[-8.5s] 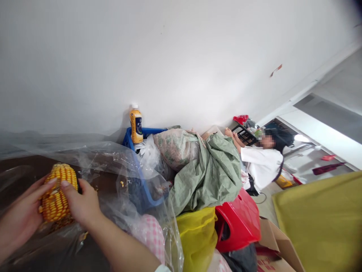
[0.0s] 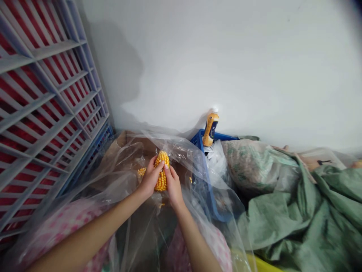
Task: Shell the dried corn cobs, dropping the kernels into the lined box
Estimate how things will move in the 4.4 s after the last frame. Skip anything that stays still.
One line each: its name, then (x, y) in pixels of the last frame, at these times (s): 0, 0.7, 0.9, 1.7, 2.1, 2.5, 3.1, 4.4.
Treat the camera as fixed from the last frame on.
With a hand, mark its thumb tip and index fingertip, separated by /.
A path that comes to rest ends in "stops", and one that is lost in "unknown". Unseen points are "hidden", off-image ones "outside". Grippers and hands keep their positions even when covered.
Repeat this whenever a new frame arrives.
left hand: (164, 162)/(161, 156) (162, 158)/(159, 156) (162, 159)/(159, 156) (162, 159)/(160, 156) (165, 161)/(161, 155) (160, 157)/(158, 154) (161, 159)/(160, 155) (155, 156)/(159, 152)

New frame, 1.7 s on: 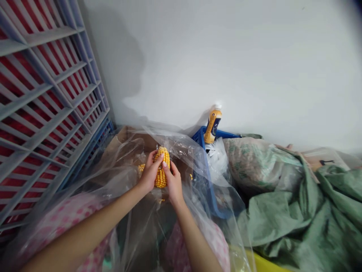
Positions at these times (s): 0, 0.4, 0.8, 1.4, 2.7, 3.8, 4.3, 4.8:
yellow dried corn cob: (162, 167) (164, 167) (161, 166) (163, 166) (162, 166) (164, 169) (170, 167) (168, 168)
left hand: (163, 155)/(160, 152) (165, 157)/(162, 151) (160, 153)/(159, 150) (162, 155)/(161, 151) (156, 152)/(160, 148) (157, 153)/(160, 148) (171, 161)/(172, 153) (170, 161)/(171, 150)
right hand: (165, 164)/(163, 159) (167, 163)/(165, 159) (164, 163)/(162, 158) (166, 163)/(164, 159) (165, 163)/(164, 157) (162, 166)/(165, 155) (176, 160)/(173, 158) (173, 161)/(171, 158)

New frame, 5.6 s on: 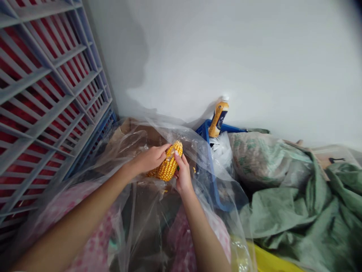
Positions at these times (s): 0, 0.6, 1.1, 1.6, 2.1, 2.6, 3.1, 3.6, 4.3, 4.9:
yellow dried corn cob: (170, 161) (168, 162) (170, 161) (170, 162) (172, 161) (174, 162) (174, 161) (179, 158) (180, 158) (177, 156)
left hand: (167, 152)/(174, 145) (166, 151)/(172, 145) (167, 149)/(172, 146) (164, 152)/(172, 148) (167, 148)/(172, 145) (170, 150)/(174, 147) (168, 152)/(174, 150) (176, 158)/(176, 156) (175, 148)/(183, 157) (170, 150)/(176, 152)
right hand: (175, 154)/(173, 151) (172, 154)/(171, 150) (177, 152)/(174, 151) (176, 154)/(173, 152) (178, 153)/(175, 151) (179, 153)/(177, 150) (177, 153)/(177, 150) (182, 151)/(181, 148) (189, 149)/(183, 148) (177, 150)/(178, 152)

